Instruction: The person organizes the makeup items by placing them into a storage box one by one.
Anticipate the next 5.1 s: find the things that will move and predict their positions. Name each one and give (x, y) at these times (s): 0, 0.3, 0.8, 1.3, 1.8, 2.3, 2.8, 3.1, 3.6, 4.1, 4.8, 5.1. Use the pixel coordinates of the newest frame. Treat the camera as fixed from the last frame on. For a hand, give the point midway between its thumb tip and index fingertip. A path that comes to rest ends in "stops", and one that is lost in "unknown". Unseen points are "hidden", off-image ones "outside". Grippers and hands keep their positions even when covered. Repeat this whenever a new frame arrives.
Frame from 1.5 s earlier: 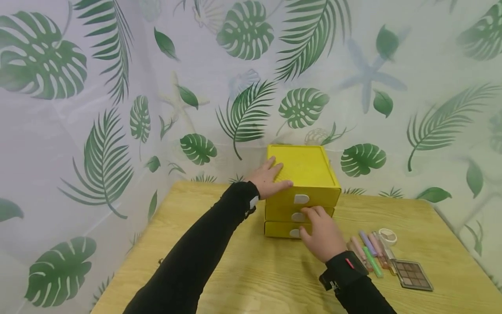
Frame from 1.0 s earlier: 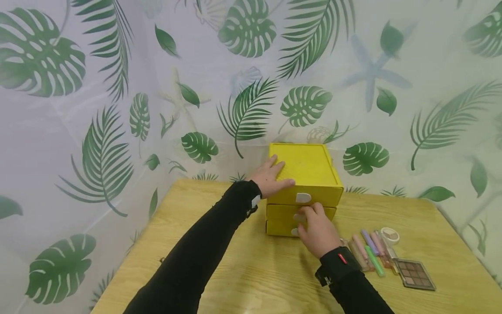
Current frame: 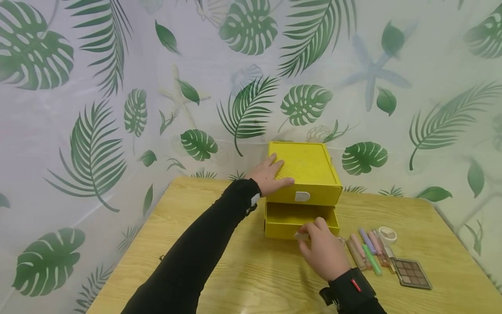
yellow drawer with white handle: (300, 225) (302, 230) (304, 232) (291, 237) stops
small shiny red makeup item: (341, 242) (341, 242) (341, 242) (341, 242) (341, 242) hidden hidden hidden hidden (338, 256) (345, 223) (311, 220)
right hand: (302, 230) (303, 236) (303, 238) (327, 239) (341, 235) (332, 236) (329, 239) (331, 240) (333, 243) (337, 249) (340, 215) (311, 216)

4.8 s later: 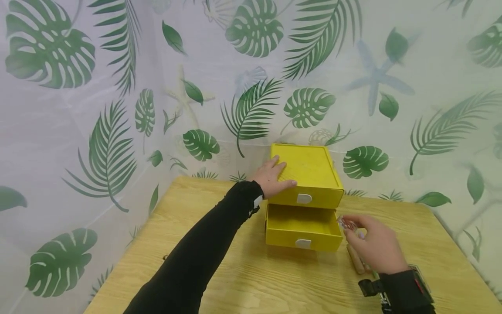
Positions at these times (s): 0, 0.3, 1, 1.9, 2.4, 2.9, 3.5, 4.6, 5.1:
small shiny red makeup item: (347, 224) (313, 221) hidden (274, 227) stops
right hand: (342, 217) (312, 217) (284, 216) (281, 221) (281, 220) (290, 216) (348, 214) unknown

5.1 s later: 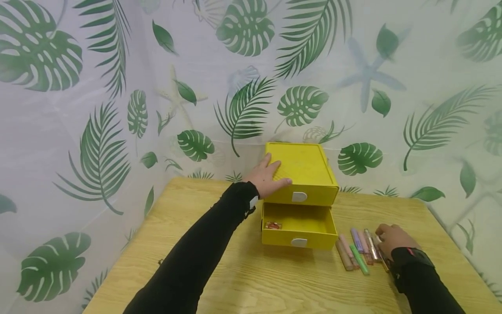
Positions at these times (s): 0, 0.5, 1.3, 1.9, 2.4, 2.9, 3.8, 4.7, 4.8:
round white compact: (379, 238) (383, 237) (329, 218) (300, 220) (291, 224) (288, 225) (290, 226) stops
right hand: (376, 232) (376, 229) (327, 212) (301, 215) (294, 217) (293, 219) (293, 218) (330, 210) (342, 212)

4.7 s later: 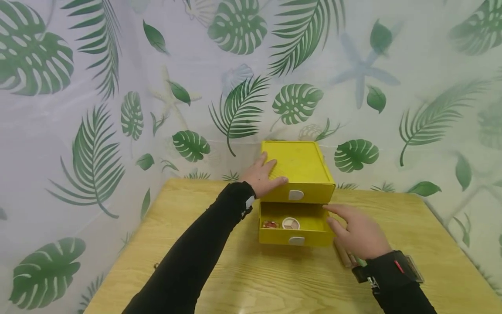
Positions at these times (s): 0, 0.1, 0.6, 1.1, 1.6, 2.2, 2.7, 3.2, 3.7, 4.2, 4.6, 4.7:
brown eyeshadow palette: (414, 270) (410, 269) (397, 267) (394, 262) (396, 264) (399, 258) (370, 235) (332, 222) (311, 221) (303, 222) stops
right hand: (326, 208) (338, 210) (387, 243) (383, 252) (389, 254) (390, 249) (363, 227) (331, 217) (314, 217) (309, 218) stops

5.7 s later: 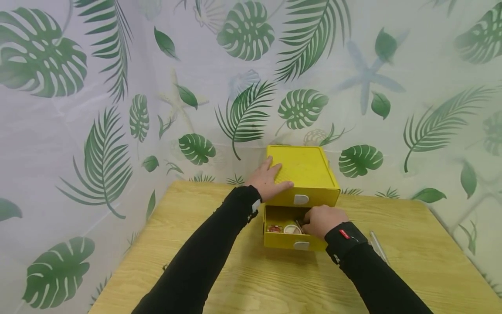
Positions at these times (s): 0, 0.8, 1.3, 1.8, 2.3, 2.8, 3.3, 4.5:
yellow drawer with white handle: (300, 236) (300, 236) (300, 236) (300, 236) (300, 232) (298, 224) (295, 221) (291, 214)
brown eyeshadow palette: (301, 224) (301, 224) (305, 223) (310, 219) (310, 219) (310, 219) hidden hidden
right hand: (308, 223) (307, 218) (307, 217) (306, 234) (302, 238) (300, 229) (299, 222) (300, 216)

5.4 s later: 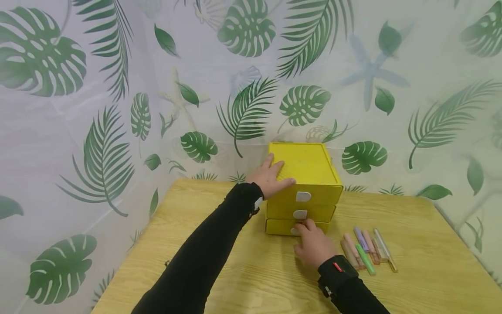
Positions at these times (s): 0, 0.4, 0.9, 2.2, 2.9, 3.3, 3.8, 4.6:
yellow drawer with white handle: (293, 227) (293, 227) (295, 233) (300, 248) stops
beige makeup tube: (349, 255) (349, 255) (349, 255) (349, 255) (349, 255) hidden hidden (326, 237)
right hand: (299, 228) (299, 229) (298, 236) (300, 258) (342, 235) (342, 236) (341, 243) (323, 226)

